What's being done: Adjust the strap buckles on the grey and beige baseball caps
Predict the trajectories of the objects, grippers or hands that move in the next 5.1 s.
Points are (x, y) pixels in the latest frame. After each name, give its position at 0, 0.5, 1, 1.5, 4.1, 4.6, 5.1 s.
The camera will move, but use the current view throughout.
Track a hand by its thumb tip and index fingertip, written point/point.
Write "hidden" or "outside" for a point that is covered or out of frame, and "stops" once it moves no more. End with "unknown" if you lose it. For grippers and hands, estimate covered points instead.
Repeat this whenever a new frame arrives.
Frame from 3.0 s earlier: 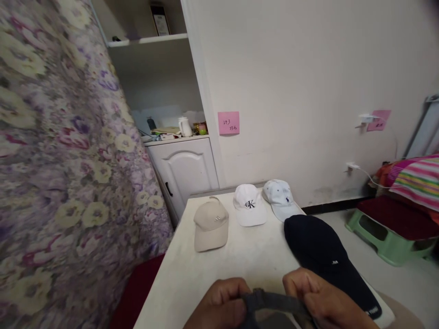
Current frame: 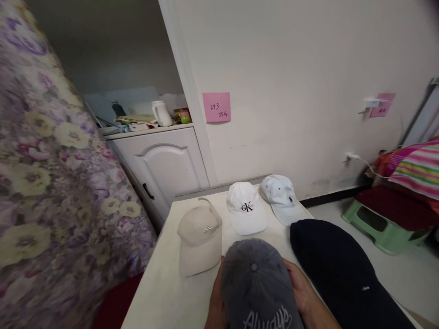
grey baseball cap: (258, 286) (259, 284) (260, 287) (260, 283) (269, 294) (270, 300) (271, 301)
left hand: (225, 257)/(233, 249) (221, 267)/(234, 263) (220, 261)/(237, 254) (222, 265)/(234, 254) unknown
right hand: (268, 259)/(262, 258) (269, 258)/(260, 254) (272, 251)/(261, 254) (276, 253)/(263, 255) (295, 269)/(286, 260) (302, 286)/(292, 274) (316, 318)/(303, 293)

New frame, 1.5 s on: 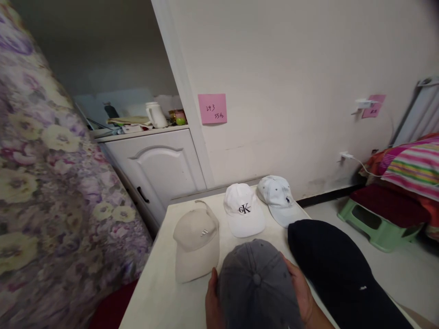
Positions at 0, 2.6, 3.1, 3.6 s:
grey baseball cap: (258, 287) (268, 298) (269, 305) (270, 305)
right hand: (274, 256)/(261, 258) (293, 271)/(285, 263) (300, 289)/(291, 276) (315, 321)/(302, 295)

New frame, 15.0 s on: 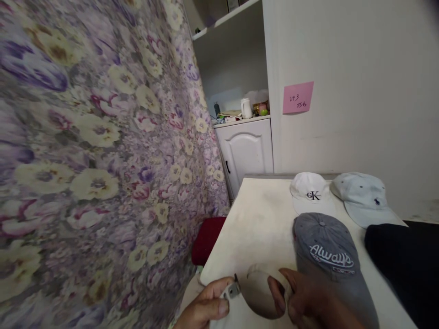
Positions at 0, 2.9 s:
beige baseball cap: (259, 302) (258, 290)
left hand: (228, 312)/(238, 306) (249, 309)/(255, 312)
right hand: (295, 327)/(282, 309) (255, 303)/(254, 290)

